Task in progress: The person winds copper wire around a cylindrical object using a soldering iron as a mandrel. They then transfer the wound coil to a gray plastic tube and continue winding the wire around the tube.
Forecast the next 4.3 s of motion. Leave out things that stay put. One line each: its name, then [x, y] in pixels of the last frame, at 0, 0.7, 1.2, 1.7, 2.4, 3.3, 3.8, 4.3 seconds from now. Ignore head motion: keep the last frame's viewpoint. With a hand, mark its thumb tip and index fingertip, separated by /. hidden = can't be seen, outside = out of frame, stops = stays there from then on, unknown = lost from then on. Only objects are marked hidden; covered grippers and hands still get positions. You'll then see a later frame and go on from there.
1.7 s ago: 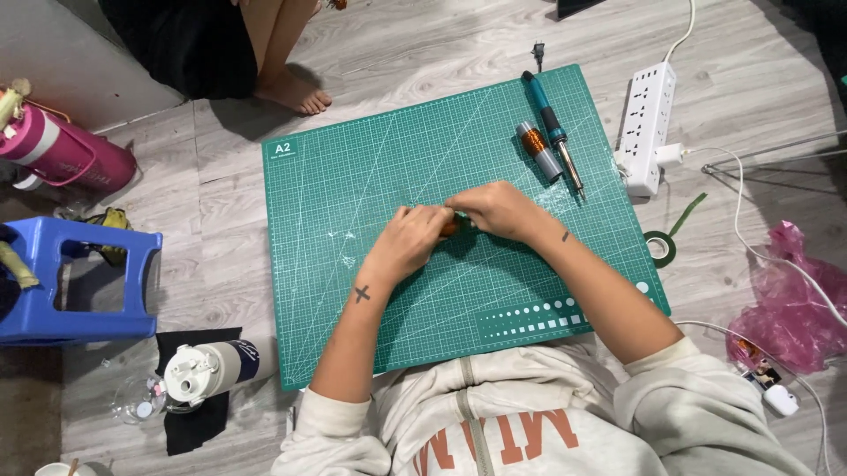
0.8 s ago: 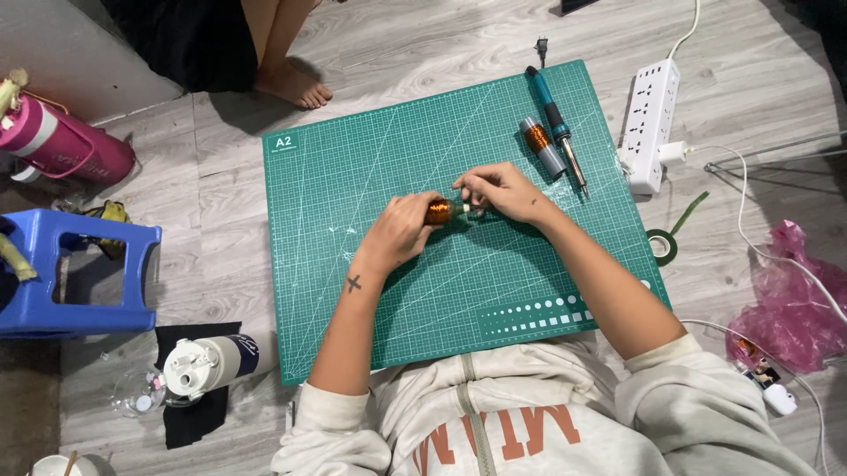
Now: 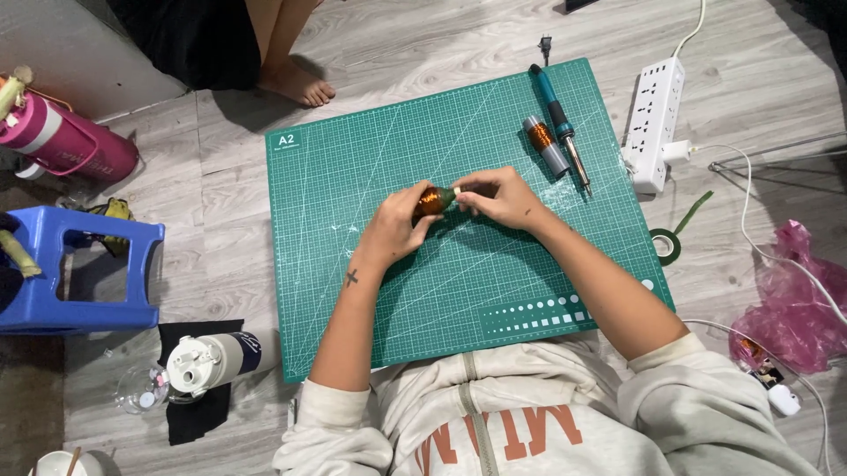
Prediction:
copper-wound tool with green tape and dark tip: [427, 201] [427, 196] [416, 192] [425, 196] [405, 189] [398, 197] stops
gray plastic tube with copper coil: [545, 145] [545, 145] [545, 145] [545, 145] [545, 145] [539, 138] [534, 139] [503, 157]
left hand: [435, 218]/[430, 184] [435, 203]/[436, 183] [420, 188]/[431, 184] [432, 196]/[438, 194] [417, 194]/[408, 189] [414, 202]/[391, 195] [420, 199]/[386, 179] [438, 198]/[430, 171]
right hand: [459, 196]/[451, 187] [453, 189]/[449, 189] [455, 184]/[453, 183] [447, 189]/[447, 187] [465, 176]/[467, 174] [535, 139]/[549, 127] [532, 147]/[546, 131] [500, 169]/[506, 145]

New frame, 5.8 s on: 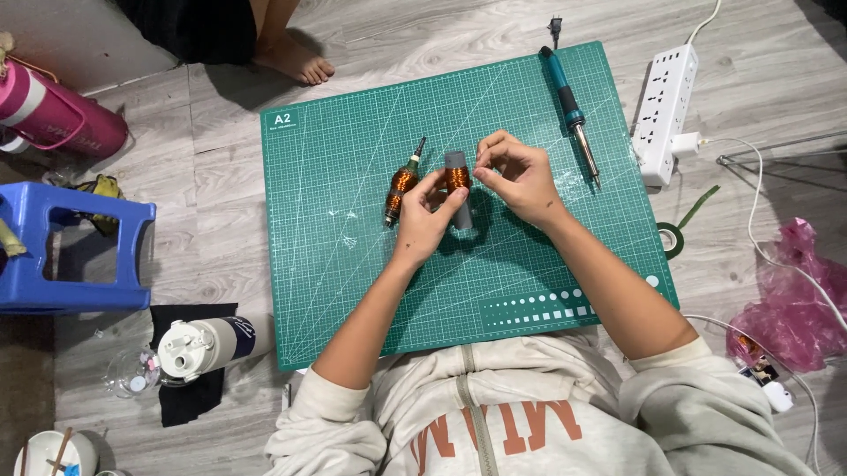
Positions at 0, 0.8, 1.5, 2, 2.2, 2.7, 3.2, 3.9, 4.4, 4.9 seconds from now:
left hand: [464, 191]/[456, 168] [465, 196]/[464, 174] [444, 182]/[452, 168] [447, 184]/[455, 170] [448, 185]/[456, 171] [445, 182]/[459, 170] [446, 186]/[459, 173] [440, 177]/[454, 173] stops

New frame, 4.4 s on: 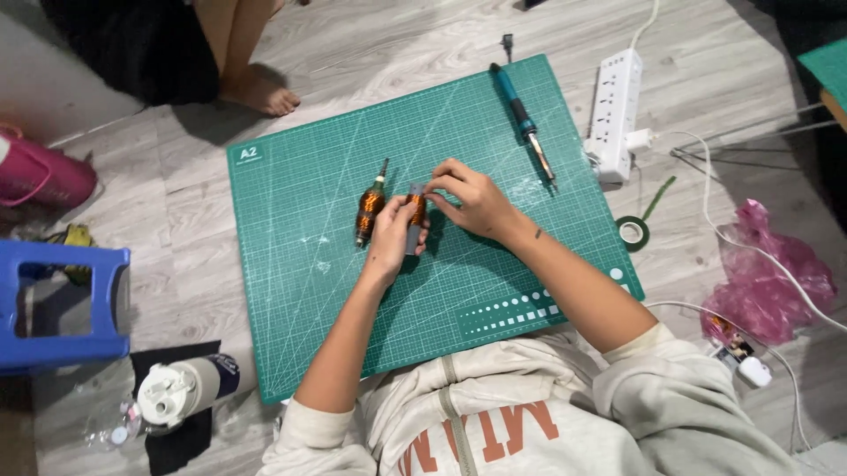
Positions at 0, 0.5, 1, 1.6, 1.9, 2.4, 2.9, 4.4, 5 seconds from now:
gray plastic tube with copper coil: [414, 219] [410, 218] [413, 222] [412, 222] [416, 227] [413, 227] [413, 228] [408, 208] [396, 204]
left hand: [411, 202]/[423, 201] [409, 200]/[420, 199] [409, 203]/[423, 202] [407, 204]/[423, 197] [411, 209]/[422, 197] [408, 210]/[415, 196] [408, 212]/[417, 194] [418, 211]/[403, 189] [407, 195]/[410, 187]
right hand: [430, 192]/[430, 190] [434, 197]/[429, 196] [431, 197]/[426, 198] [434, 193]/[428, 195] [433, 196]/[430, 197] [432, 195]/[425, 201] [429, 199]/[424, 208] [427, 208]/[424, 207] [433, 208]/[431, 204]

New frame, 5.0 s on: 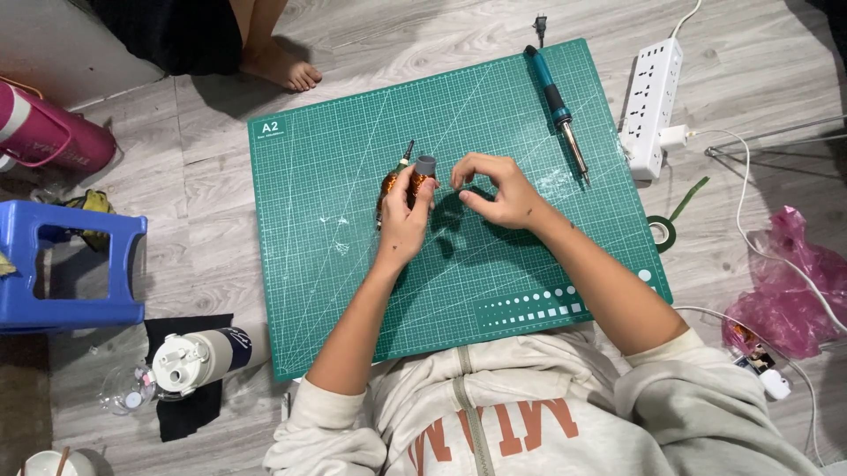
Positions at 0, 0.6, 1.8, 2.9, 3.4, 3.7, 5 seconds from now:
gray plastic tube with copper coil: [420, 186] [423, 190] [442, 214] [450, 161] [457, 166] stops
left hand: [431, 178]/[435, 169] [433, 184]/[433, 169] [455, 219]/[445, 172] [447, 195]/[434, 179] [443, 196]/[426, 189] [446, 201]/[425, 193] [445, 198]/[441, 190]
right hand: [458, 192]/[456, 188] [450, 194]/[451, 173] [456, 214]/[448, 200] [456, 181]/[452, 150] stops

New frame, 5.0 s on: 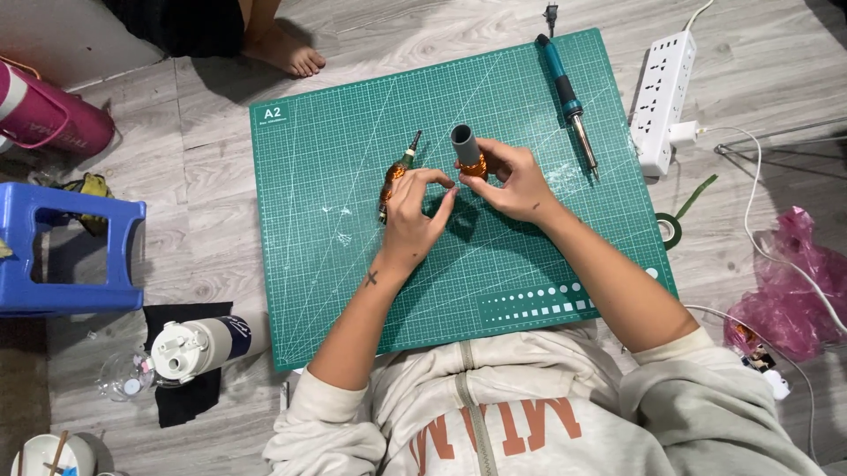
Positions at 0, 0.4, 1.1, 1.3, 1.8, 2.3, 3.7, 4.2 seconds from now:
gray plastic tube with copper coil: [470, 157] [472, 149] [506, 115] [493, 135] [466, 190] [455, 182] [441, 185] [442, 189]
left hand: [452, 189]/[448, 181] [456, 197]/[442, 199] [457, 204]/[436, 203] [447, 191]/[436, 196] [467, 199]/[469, 176] [456, 191]/[455, 158] [453, 189]/[439, 171] [457, 194]/[443, 172]
right hand: [460, 176]/[457, 138] [464, 171]/[462, 133] [494, 139]/[500, 101] [496, 158]/[503, 118] [477, 200]/[470, 176] [475, 179]/[475, 142] [466, 174]/[462, 174] [460, 182]/[457, 177]

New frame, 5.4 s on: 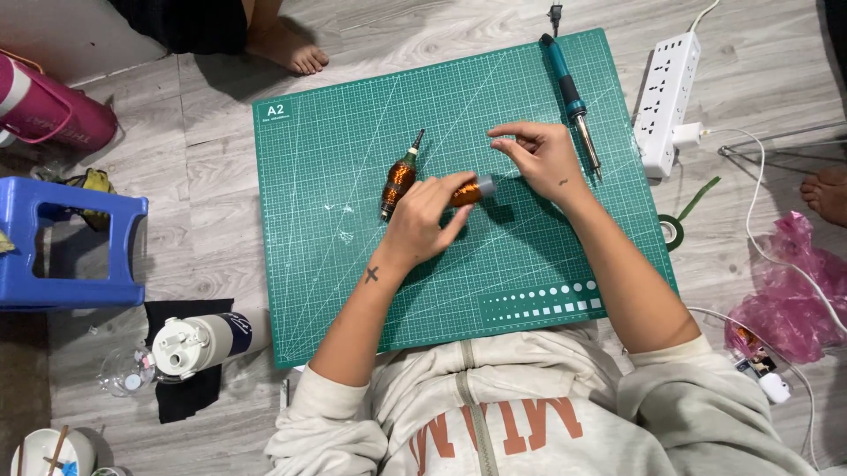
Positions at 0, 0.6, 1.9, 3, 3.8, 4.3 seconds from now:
gray plastic tube with copper coil: [459, 194] [433, 185] [438, 188] [438, 194] stops
left hand: [469, 202]/[473, 170] [425, 177]/[444, 159] [434, 172]/[452, 163] [435, 170]/[451, 177] [433, 177]/[451, 178] [436, 183]/[452, 181]
right hand: [496, 142]/[486, 133] [479, 162]/[472, 163] [474, 162]/[474, 165] [463, 175]/[465, 178] [467, 182]/[458, 182] [456, 194]/[460, 187]

